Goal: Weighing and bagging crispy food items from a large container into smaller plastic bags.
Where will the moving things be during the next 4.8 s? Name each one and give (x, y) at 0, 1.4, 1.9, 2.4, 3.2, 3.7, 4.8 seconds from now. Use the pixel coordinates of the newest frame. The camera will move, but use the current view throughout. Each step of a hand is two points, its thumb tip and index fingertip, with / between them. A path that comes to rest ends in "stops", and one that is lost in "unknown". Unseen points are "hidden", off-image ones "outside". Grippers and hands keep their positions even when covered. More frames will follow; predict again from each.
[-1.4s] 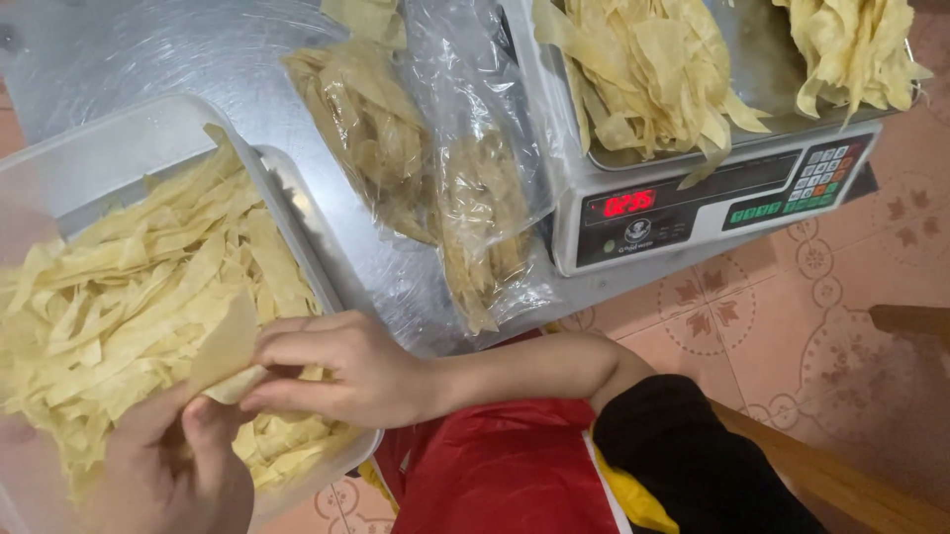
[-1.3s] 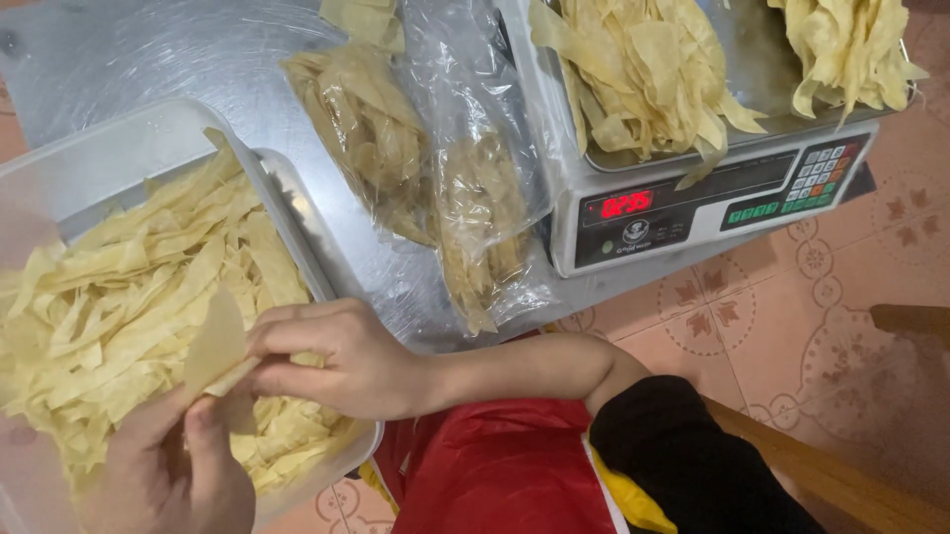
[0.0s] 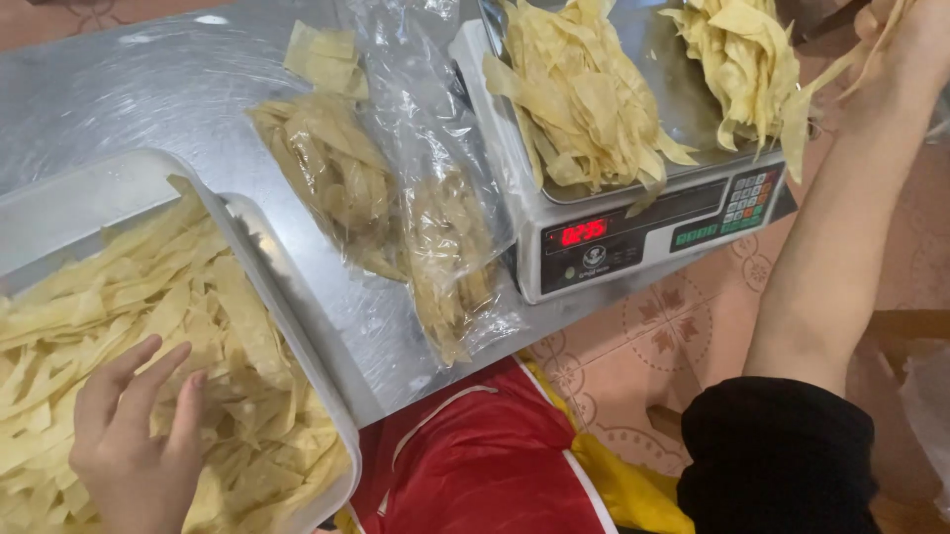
clear plastic bag: (450, 185) (450, 185) (450, 185) (450, 185) (536, 380) (445, 230) (402, 213)
left hand: (199, 377)/(183, 360) (74, 417)/(40, 386) (273, 498)/(265, 504) outside (465, 390)/(408, 332) (383, 331)/(383, 336) (372, 265)/(333, 228)

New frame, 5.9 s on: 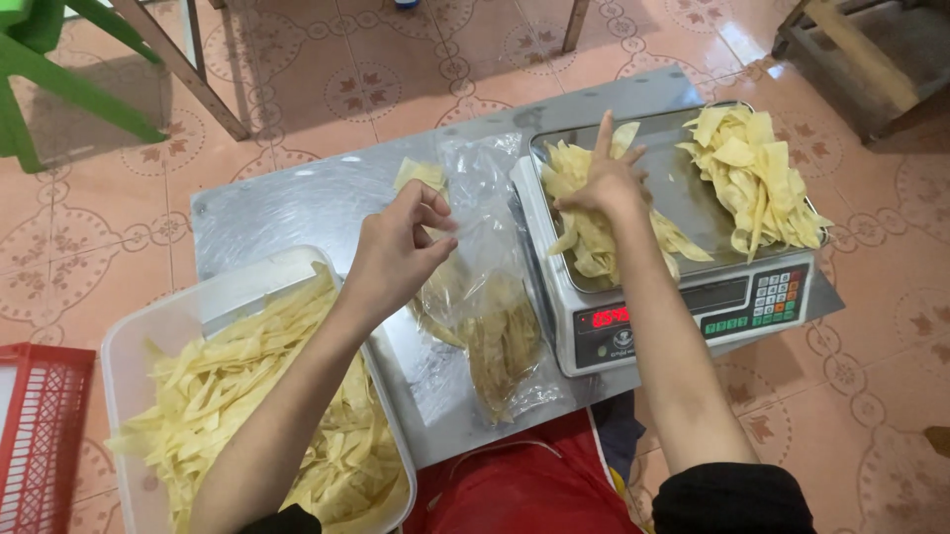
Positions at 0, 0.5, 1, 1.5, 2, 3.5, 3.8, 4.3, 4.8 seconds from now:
bunch of yellow crispy strips: (597, 208) (614, 206) (693, 176) (661, 190) (668, 170) (653, 172) (629, 180) (628, 183) (618, 182)
clear plastic bag: (472, 267) (491, 210) (567, 95) (584, 41) (627, 68) (626, 80) (598, 91) (591, 101) (592, 96)
left hand: (452, 238)/(436, 214) (469, 166)/(493, 160) (585, 127)/(598, 119) (615, 166)/(662, 129) (648, 227)/(699, 205) (640, 192)/(622, 166) (611, 176)/(603, 155) (602, 169)/(609, 150) (624, 170)/(630, 154)
right hand: (553, 208)/(612, 113) (594, 170)/(611, 147) (643, 171)/(666, 127) (613, 177)/(622, 149) (619, 157)/(644, 111) (626, 164)/(658, 130) (613, 166)/(630, 133) (634, 176)/(637, 155) (592, 225)/(628, 183)

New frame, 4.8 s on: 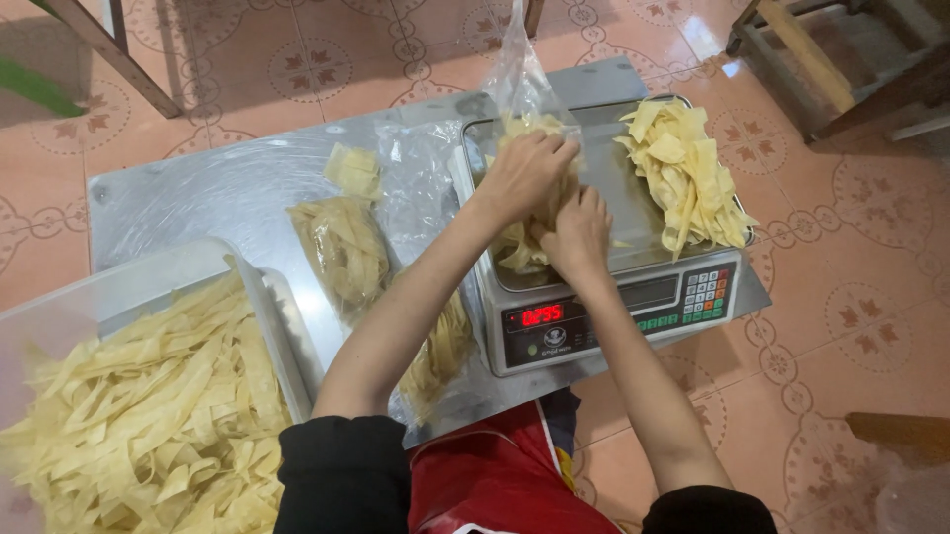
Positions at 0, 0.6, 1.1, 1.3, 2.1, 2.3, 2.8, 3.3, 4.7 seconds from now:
bunch of yellow crispy strips: (534, 193) (529, 183) (531, 158) (543, 160) (547, 152) (550, 152) (550, 150) (524, 173) (447, 304)
clear plastic bag: (527, 92) (519, 111) (518, 112) (514, 107) (538, 123) (544, 123) (543, 140) (520, 170) (440, 304)
left hand: (560, 171)/(566, 155) (487, 195)/(489, 189) (509, 197)/(500, 193) (538, 212)/(527, 202) (592, 188)/(587, 165) (593, 194)/(592, 176) (577, 244)/(577, 231) (526, 249)/(515, 242) (395, 294)/(389, 344)
right hand: (531, 227)/(568, 184) (529, 229)/(594, 170) (545, 206)/(575, 167) (562, 188)/(562, 172) (573, 197)/(576, 184) (568, 201)/(576, 185) (549, 206)/(592, 169) (536, 210)/(570, 160) (596, 216)/(597, 188)

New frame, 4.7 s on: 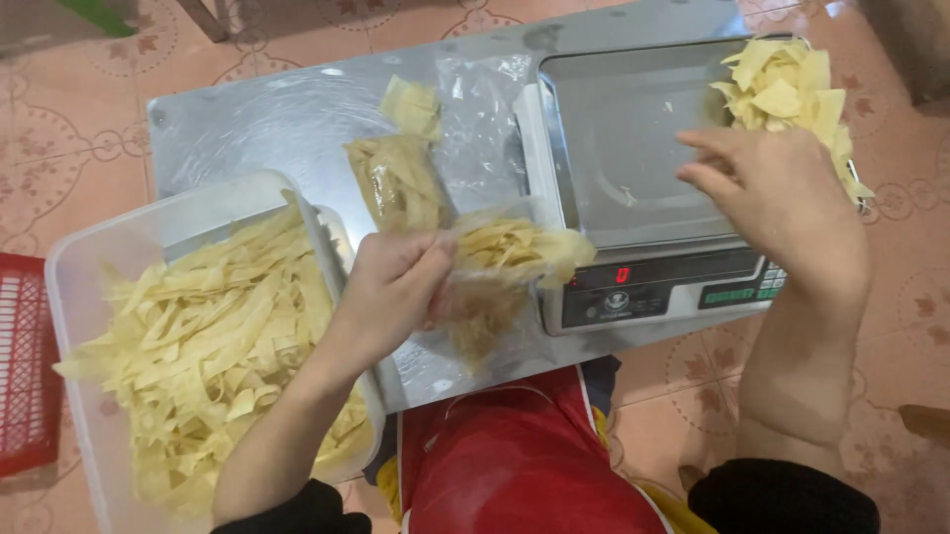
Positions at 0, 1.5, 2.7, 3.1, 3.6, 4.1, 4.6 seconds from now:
bunch of yellow crispy strips: (505, 260) (447, 307) (438, 305) (442, 301) (414, 309) stops
bunch of yellow crispy strips: (790, 104) (790, 104) (790, 104) (790, 104) (790, 104) (774, 109) (775, 118)
clear plastic bag: (497, 260) (447, 311) (445, 300) (446, 300) (416, 308) stops
clear plastic bag: (482, 122) (482, 122) (482, 122) (479, 119) (426, 259) (459, 273) (469, 303)
left hand: (452, 245)/(442, 298) (435, 329)/(422, 354) (494, 345)/(463, 280) (499, 340)/(490, 283) (452, 341)/(429, 313) (446, 342)/(421, 309) (448, 350)/(429, 313)
right hand: (674, 173)/(677, 142) (464, 337)/(457, 327) (505, 230)/(501, 216) (486, 171)/(486, 156) (522, 322)/(511, 322) (749, 81)/(863, 9) (726, 111)/(794, 59)

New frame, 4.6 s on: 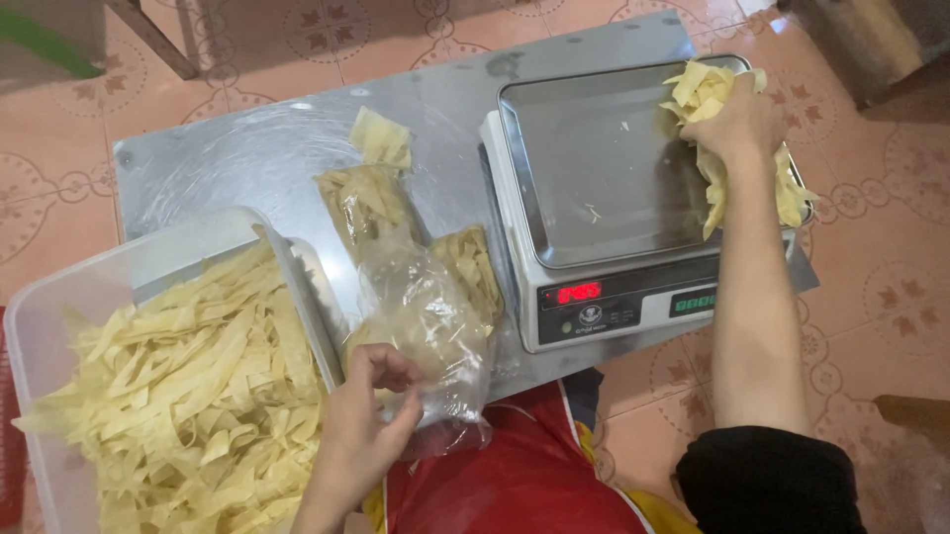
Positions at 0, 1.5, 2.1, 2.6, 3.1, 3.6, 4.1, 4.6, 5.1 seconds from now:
bunch of yellow crispy strips: (730, 141) (683, 166) (657, 166) (673, 164) (655, 162) (647, 165) (629, 176) (630, 151) (650, 156)
clear plastic bag: (430, 341) (531, 109) (552, 47) (575, 81) (574, 37) (563, 49) (542, 67) (561, 46) (573, 38)
left hand: (413, 387)/(392, 352) (613, 141)/(643, 98) (619, 159)/(659, 92) (629, 174)/(670, 107) (615, 186)/(676, 122) (609, 174)/(668, 104) (594, 179)/(642, 109) (599, 170)/(671, 124) (614, 167)/(688, 118)
right hand: (684, 134)/(744, 85) (663, 175)/(681, 114) (633, 169)/(635, 119) (634, 152)/(646, 126) (630, 141)/(637, 137) (629, 162)/(640, 87) (607, 190)/(625, 129) (613, 155)/(622, 134) (672, 123)/(639, 106)

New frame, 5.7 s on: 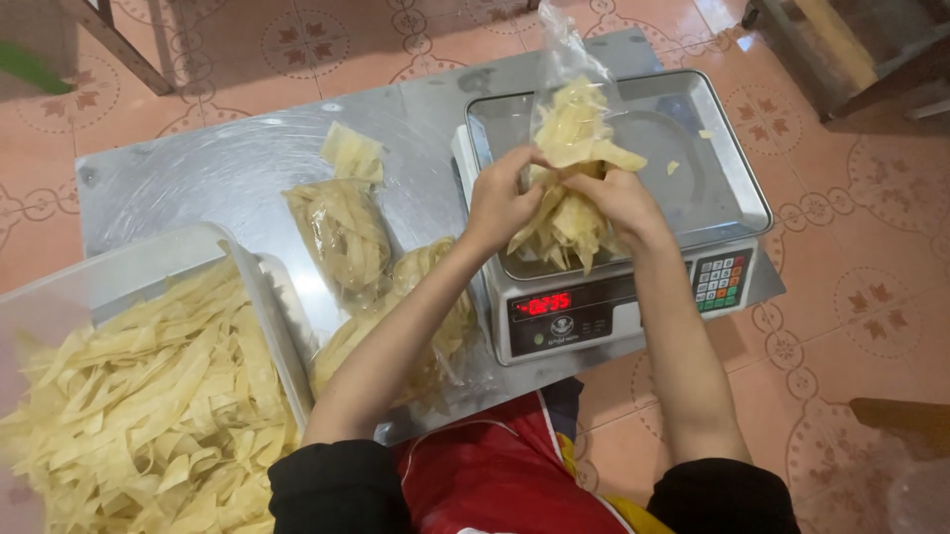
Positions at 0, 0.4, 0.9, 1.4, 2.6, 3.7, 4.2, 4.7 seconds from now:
bunch of yellow crispy strips: (573, 171) (572, 180) (564, 166) (576, 161) (540, 160) (563, 159) (548, 161) (490, 258)
clear plastic bag: (573, 86) (577, 86) (569, 92) (572, 107) (540, 159) (563, 159) (548, 161) (489, 256)
left hand: (541, 183)/(551, 160) (558, 177)/(546, 156) (557, 191)/(556, 181) (570, 189)/(555, 189) (523, 242)/(508, 243) (557, 233)/(548, 235) (583, 211)/(579, 217) (492, 118)/(495, 165)
right hand: (565, 175)/(565, 160) (607, 197)/(616, 149) (566, 192)/(564, 166) (576, 228)/(619, 167) (647, 168)/(640, 168) (693, 202)/(693, 198) (580, 213)/(588, 215) (535, 179)/(551, 153)

